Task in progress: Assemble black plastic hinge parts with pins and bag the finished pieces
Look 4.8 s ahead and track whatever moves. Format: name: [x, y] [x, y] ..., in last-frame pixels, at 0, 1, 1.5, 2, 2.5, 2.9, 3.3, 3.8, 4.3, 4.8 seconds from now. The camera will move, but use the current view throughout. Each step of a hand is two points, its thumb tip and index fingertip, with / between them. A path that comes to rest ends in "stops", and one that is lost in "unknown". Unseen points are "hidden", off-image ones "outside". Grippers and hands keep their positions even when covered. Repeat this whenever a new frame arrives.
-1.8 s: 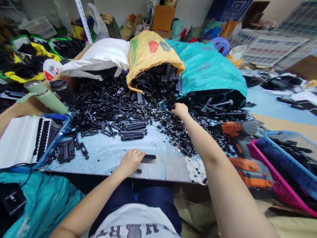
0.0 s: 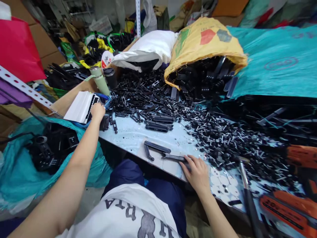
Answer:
black plastic forked hinge arm: [176, 158] [175, 159] [174, 158] [173, 158] [173, 159] [173, 157] [175, 154] [182, 162] stops
white sheets with black adhesive pads: [82, 107] [70, 107] [67, 105] [84, 107] stops
left hand: [103, 106]/[101, 106] [87, 106]/[85, 96] [87, 96]/[86, 96] [94, 103]/[94, 101] [141, 120]/[142, 117] [161, 120]/[160, 118] [172, 109]/[173, 106] [164, 109]/[161, 110] [138, 137]/[140, 133] [139, 134]/[140, 132]
right hand: [183, 163]/[184, 156] [183, 163]/[184, 156] [183, 163]/[183, 156] [182, 162]/[184, 156] [181, 163]/[183, 155] [179, 161]/[178, 155] [179, 161]/[179, 152] [196, 121]/[195, 121] [175, 149]/[175, 147] [173, 152]/[170, 151]

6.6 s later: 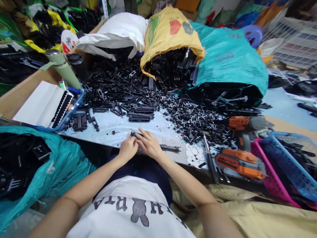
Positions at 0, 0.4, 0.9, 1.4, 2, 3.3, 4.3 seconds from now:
black plastic hinge body with short link: [140, 136] [141, 136] [142, 135] [147, 139] [149, 142] [147, 135] [142, 124]
black plastic forked hinge arm: [167, 147] [167, 147] [167, 147] [163, 145] [163, 142] [156, 132] hidden
left hand: [138, 139]/[139, 139] [150, 137]/[152, 134] [149, 139]/[151, 135] [151, 136]/[143, 136] [152, 134]/[143, 137] [152, 147]/[151, 132] [120, 133]/[119, 128]
right hand: [138, 141]/[136, 135] [142, 141]/[145, 141] [142, 142]/[144, 141] [160, 147]/[169, 146] [154, 148]/[160, 141] [164, 104]/[163, 102] [180, 115]/[181, 108]

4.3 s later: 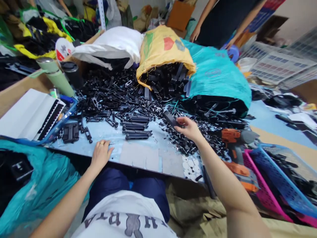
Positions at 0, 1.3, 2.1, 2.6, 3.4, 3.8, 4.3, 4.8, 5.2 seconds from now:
black plastic slotted hinge body: [171, 120] [146, 155] [148, 146] [151, 146] [147, 157] [149, 153] [140, 152] [144, 154] [145, 155]
short black plastic link: hidden hidden [138, 145] [146, 152] [149, 162] [157, 168] [146, 165] [149, 167] [149, 167]
black plastic forked hinge arm: hidden hidden hidden hidden hidden hidden hidden [180, 134] [162, 166]
left hand: [114, 146]/[113, 141] [115, 120]/[107, 118] [131, 140]/[130, 134] [141, 148]/[143, 139] [140, 154]/[142, 144] [148, 155]/[152, 150] [143, 154]/[148, 148] [148, 143]/[146, 133] [153, 154]/[156, 146]
right hand: [175, 127]/[176, 121] [145, 159]/[144, 150] [147, 151]/[145, 141] [146, 151]/[144, 138] [169, 136]/[173, 129] [177, 124]/[182, 117] [204, 111]/[206, 110] [181, 143]/[179, 133] [159, 169]/[158, 165]

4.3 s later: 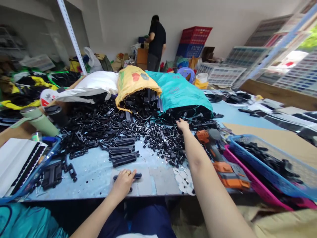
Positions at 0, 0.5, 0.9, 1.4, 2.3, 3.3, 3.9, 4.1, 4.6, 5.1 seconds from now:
black plastic slotted hinge body: [129, 177] [130, 178] [131, 178] [126, 177] [135, 172] [133, 171] [135, 172] [135, 173] stops
short black plastic link: [129, 188] [117, 187] [117, 187] [117, 187] [117, 187] [117, 187] [117, 187] [120, 180] [121, 181] hidden
black plastic forked hinge arm: hidden [152, 147] [140, 183] [141, 186] [147, 181] [146, 180] [146, 180] [146, 180] [146, 180] [154, 173]
left hand: [133, 179]/[137, 170] [131, 164]/[129, 154] [137, 175]/[140, 165] [139, 183]/[138, 173] [148, 172]/[147, 163] [119, 167]/[120, 169] [125, 165]/[127, 166] [125, 166]/[127, 163] [124, 173]/[127, 169] [148, 187]/[145, 170]
right hand: [177, 121]/[179, 120] [163, 155]/[160, 147] [147, 190]/[147, 186] [145, 189]/[149, 185] [154, 178]/[152, 172] [149, 163]/[149, 161] [146, 169]/[150, 169] [145, 171]/[148, 171] [145, 170]/[148, 172] [149, 183]/[146, 171]

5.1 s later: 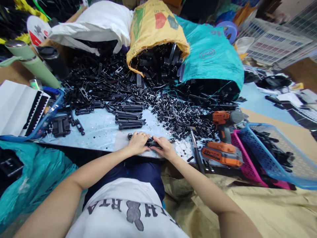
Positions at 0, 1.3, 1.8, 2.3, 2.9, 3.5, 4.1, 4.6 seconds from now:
black plastic slotted hinge body: [142, 139] [143, 139] [139, 152] [134, 153] [140, 181] [129, 139] [130, 130] [128, 130]
black plastic forked hinge arm: [163, 141] [159, 144] [156, 152] [147, 158] [161, 188] [139, 141] hidden hidden
left hand: [151, 150]/[151, 137] [148, 148]/[147, 139] [138, 147]/[139, 149] [137, 148]/[129, 150] [139, 169]/[141, 174] [140, 149]/[140, 137] [140, 136]/[139, 121] [117, 106]/[114, 107]
right hand: [153, 147]/[152, 138] [156, 149]/[161, 144] [155, 157]/[162, 152] [150, 164]/[158, 157] [171, 193]/[161, 178] [140, 104]/[139, 102] [138, 85]/[143, 82] [138, 85]/[142, 81]

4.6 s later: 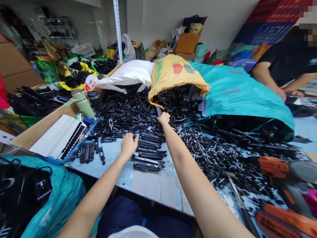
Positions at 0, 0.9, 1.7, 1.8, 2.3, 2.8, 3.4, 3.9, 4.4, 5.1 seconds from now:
black plastic slotted hinge body: [159, 112] [183, 187] [171, 192] [171, 191] [164, 186] [160, 190] [153, 180] [153, 178] [150, 178] [149, 180]
short black plastic link: hidden [152, 176] [160, 181] [160, 180] [157, 178] [152, 185] [147, 192] [148, 192] hidden hidden
black plastic forked hinge arm: hidden hidden hidden hidden hidden hidden [198, 148] [208, 145] [171, 196] [170, 191]
left hand: [138, 139]/[135, 139] [152, 181]/[151, 181] [162, 186]/[166, 177] [162, 186]/[165, 177] [157, 180]/[162, 171] [154, 188]/[163, 183] [151, 181]/[154, 175] [152, 181]/[155, 175] [162, 187]/[163, 181] [170, 205]/[165, 185]
right hand: [158, 118]/[162, 115] [195, 193]/[192, 184] [170, 188]/[165, 172] [168, 190]/[165, 172] [162, 186]/[162, 168] [197, 153]/[198, 151] [202, 152]/[207, 152] [208, 148]/[211, 151] [176, 204]/[180, 197] [175, 198]/[179, 193]

